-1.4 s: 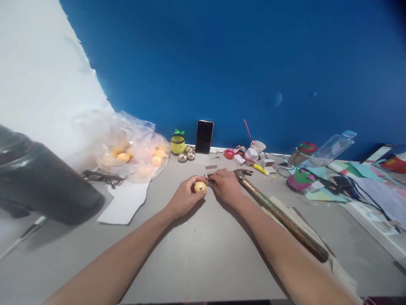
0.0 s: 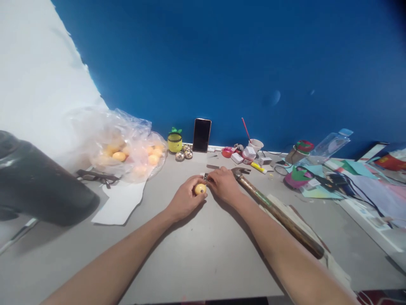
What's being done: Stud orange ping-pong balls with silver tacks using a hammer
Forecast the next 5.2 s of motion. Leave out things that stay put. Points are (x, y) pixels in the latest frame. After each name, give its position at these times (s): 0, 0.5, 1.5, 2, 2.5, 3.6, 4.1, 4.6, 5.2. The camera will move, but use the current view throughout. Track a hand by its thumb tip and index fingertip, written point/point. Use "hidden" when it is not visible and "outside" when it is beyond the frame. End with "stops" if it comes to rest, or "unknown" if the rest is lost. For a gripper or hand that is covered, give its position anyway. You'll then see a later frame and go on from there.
right hand: (207, 181)/(209, 182) (208, 182)/(211, 182) (207, 182)/(207, 182) (208, 182)/(207, 183) (208, 181)/(210, 180) (208, 185)/(213, 182) (211, 176)/(213, 176) (213, 170)/(215, 174) (215, 169)/(218, 166)

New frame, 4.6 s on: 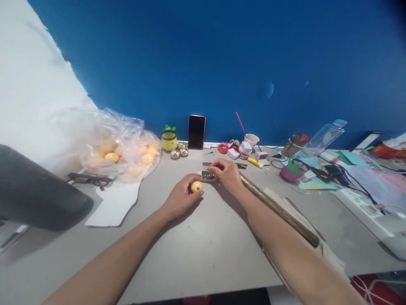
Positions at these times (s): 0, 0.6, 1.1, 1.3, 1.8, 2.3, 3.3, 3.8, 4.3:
silver tack: (209, 169) (212, 166) (208, 169) (207, 171) (204, 174) (203, 175) (193, 187) stops
left hand: (201, 191)/(204, 183) (201, 191)/(204, 183) (202, 188)/(202, 182) (203, 189)/(202, 179) (201, 187)/(199, 176) (200, 187)/(196, 177) (201, 188)/(195, 186) stops
right hand: (209, 167)/(211, 170) (210, 166)/(213, 163) (206, 167)/(211, 172) (204, 170)/(211, 173) (204, 174)/(206, 174) (203, 174)/(206, 173) (193, 189)/(196, 188) (193, 190)/(195, 189) (194, 190)/(194, 191)

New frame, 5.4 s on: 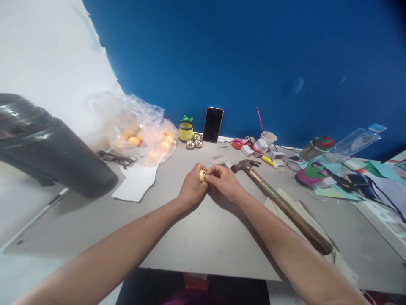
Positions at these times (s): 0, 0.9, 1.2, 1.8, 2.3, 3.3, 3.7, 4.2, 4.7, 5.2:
claw hammer with wooden handle: (277, 199) (277, 199) (277, 199) (268, 178) (257, 162) (246, 169) (245, 171) (247, 171) (246, 173) (246, 169)
left hand: (206, 180)/(206, 176) (210, 174)/(209, 173) (204, 162)/(206, 169) (210, 179)/(210, 167) (209, 177)/(207, 172) (215, 176)/(207, 176) stops
right hand: (203, 177)/(208, 178) (209, 169)/(213, 172) (216, 162)/(219, 166) (246, 175)/(251, 172) (234, 156)/(237, 155) (222, 165)/(222, 163) (220, 167)/(221, 165) (221, 167)/(222, 164) stops

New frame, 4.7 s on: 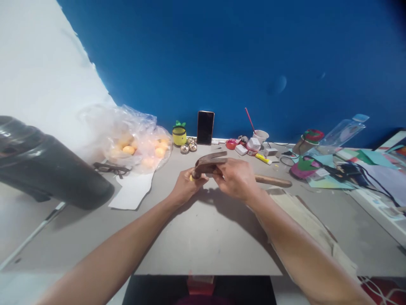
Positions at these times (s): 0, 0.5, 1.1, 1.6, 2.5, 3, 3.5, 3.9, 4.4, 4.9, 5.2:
left hand: (209, 179)/(202, 181) (209, 177)/(201, 180) (209, 179)/(201, 182) (209, 180)/(201, 184) (210, 182)/(202, 184) (207, 178)/(204, 174) (207, 179)/(204, 171) (208, 178)/(202, 175) stops

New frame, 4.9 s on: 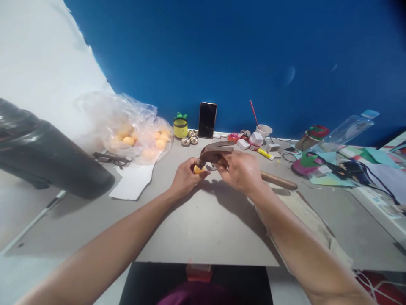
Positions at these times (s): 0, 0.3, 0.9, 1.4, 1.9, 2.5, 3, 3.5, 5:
claw hammer with wooden handle: (240, 166) (241, 166) (245, 164) (245, 170) (244, 164) (272, 175) (266, 181) (270, 184) (270, 184)
left hand: (209, 173)/(201, 171) (208, 174)/(201, 171) (209, 173)/(202, 171) (209, 173)/(202, 171) (209, 170)/(203, 171) (209, 169)/(205, 166) (203, 165)/(203, 159) (206, 169)/(207, 164) (210, 172)/(211, 169)
right hand: (220, 163)/(222, 161) (221, 161)/(223, 159) (222, 161)/(224, 158) (221, 164)/(222, 163) (220, 159)/(222, 158) (247, 154)/(251, 150) (242, 160)/(246, 158) (211, 165)/(213, 166) (215, 170)/(215, 170)

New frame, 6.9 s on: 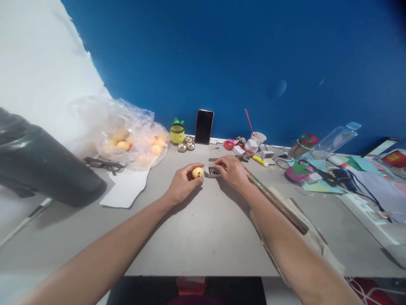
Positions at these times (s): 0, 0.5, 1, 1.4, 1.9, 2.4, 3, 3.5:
silver tack: (214, 165) (213, 166) (209, 170) (208, 171) (206, 174) (206, 176) stops
left hand: (205, 180)/(204, 167) (206, 179)/(207, 167) (207, 182)/(205, 167) (207, 180)/(205, 168) (209, 182)/(205, 172) (209, 183)/(204, 175) stops
right hand: (216, 166)/(215, 166) (212, 166)/(215, 166) (207, 171)/(212, 170) (207, 171)/(208, 171) (206, 176)/(207, 176) (206, 179)/(207, 178) stops

